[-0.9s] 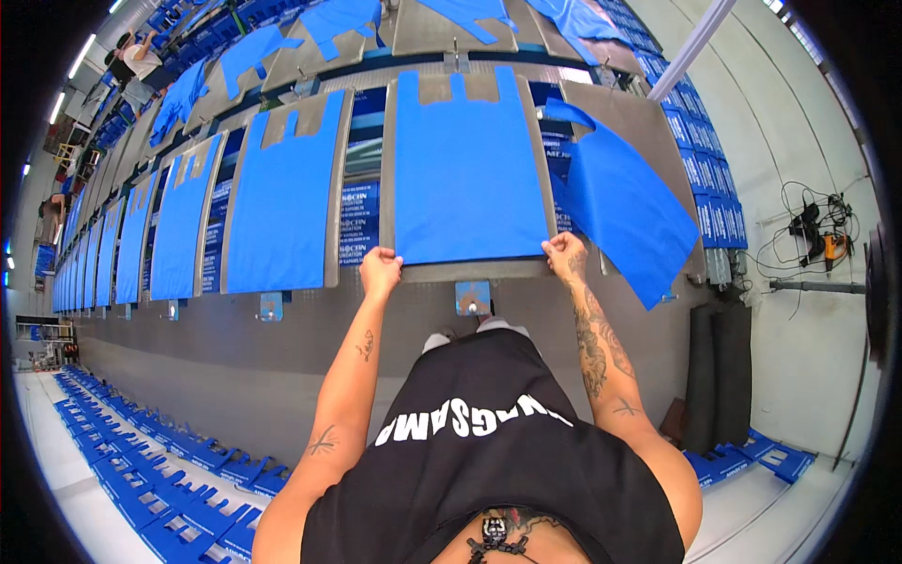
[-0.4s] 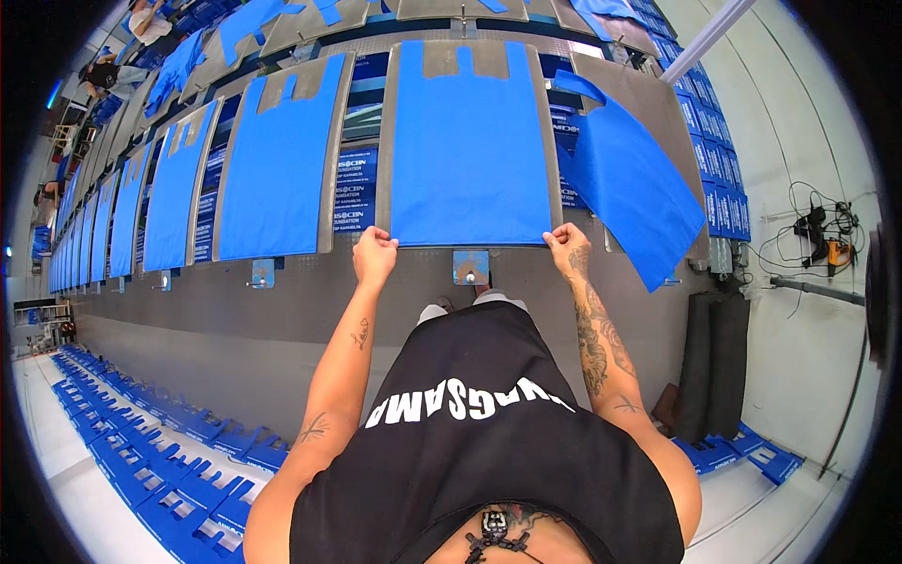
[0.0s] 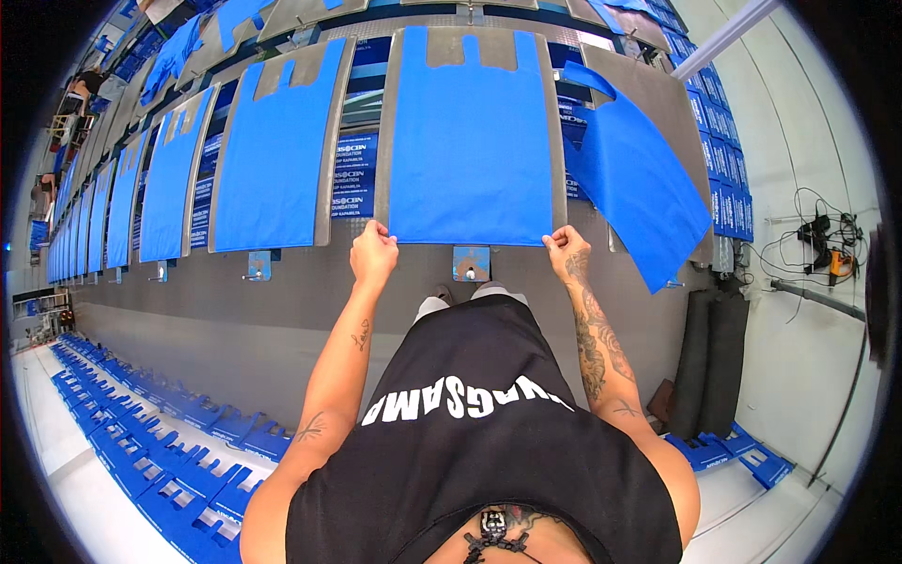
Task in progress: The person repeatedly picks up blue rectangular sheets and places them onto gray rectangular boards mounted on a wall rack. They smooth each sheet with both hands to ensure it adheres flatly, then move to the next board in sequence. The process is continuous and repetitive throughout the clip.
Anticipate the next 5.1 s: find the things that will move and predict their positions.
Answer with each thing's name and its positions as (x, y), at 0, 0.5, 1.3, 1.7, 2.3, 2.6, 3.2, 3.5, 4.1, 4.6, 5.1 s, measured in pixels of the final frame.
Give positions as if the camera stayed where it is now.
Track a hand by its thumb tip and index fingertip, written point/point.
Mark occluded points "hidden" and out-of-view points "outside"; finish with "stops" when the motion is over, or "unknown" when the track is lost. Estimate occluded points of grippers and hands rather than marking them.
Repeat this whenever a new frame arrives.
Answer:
blue fabric bag sheet: (640, 183) (640, 183) (640, 183) (640, 183) (635, 183) (634, 180) (638, 148) (629, 47) (696, 21) (639, 138) (638, 122)
left hand: (392, 240)/(384, 236) (449, 217)/(427, 179) (465, 146)/(438, 113) (615, 273)/(629, 249) (634, 267)/(638, 257) (641, 267)/(643, 258) (623, 138)/(626, 132) outside outside (609, 199)/(600, 195) (626, 123)/(620, 122)
right hand: (544, 237)/(554, 239) (486, 225)/(500, 179) (488, 124)/(504, 88) (648, 181)/(658, 164) (693, 244)/(695, 232) (684, 251)/(687, 224) (715, 160)/(711, 153) (725, 56)/(724, 64) (782, 76)/(777, 65) (702, 209)/(701, 200) (700, 150)/(699, 142)

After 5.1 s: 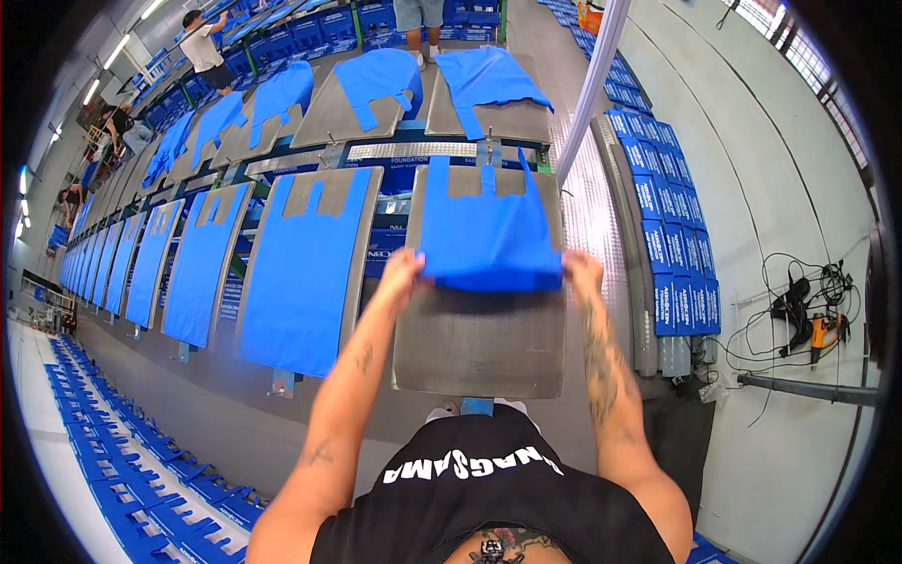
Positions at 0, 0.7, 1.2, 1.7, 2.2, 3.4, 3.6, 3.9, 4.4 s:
blue fabric bag sheet: (488, 240) (493, 152) (486, 269) (488, 279) (483, 292) (483, 288) (483, 286) (488, 286) (486, 278)
left hand: (425, 255)/(425, 254) (406, 193)/(402, 185) (415, 341)/(416, 339) (414, 354)/(409, 351) (409, 369)/(400, 366) (461, 368)/(442, 333) (470, 318)/(448, 283) (478, 294)/(456, 260) (503, 323)/(476, 295)
right hand: (562, 259)/(564, 249) (588, 197)/(591, 189) (547, 341)/(552, 335) (551, 359)/(557, 358) (548, 371)/(555, 370) (493, 370)/(514, 330) (490, 315)/(510, 273) (490, 279)/(505, 241) (507, 384)/(504, 343)

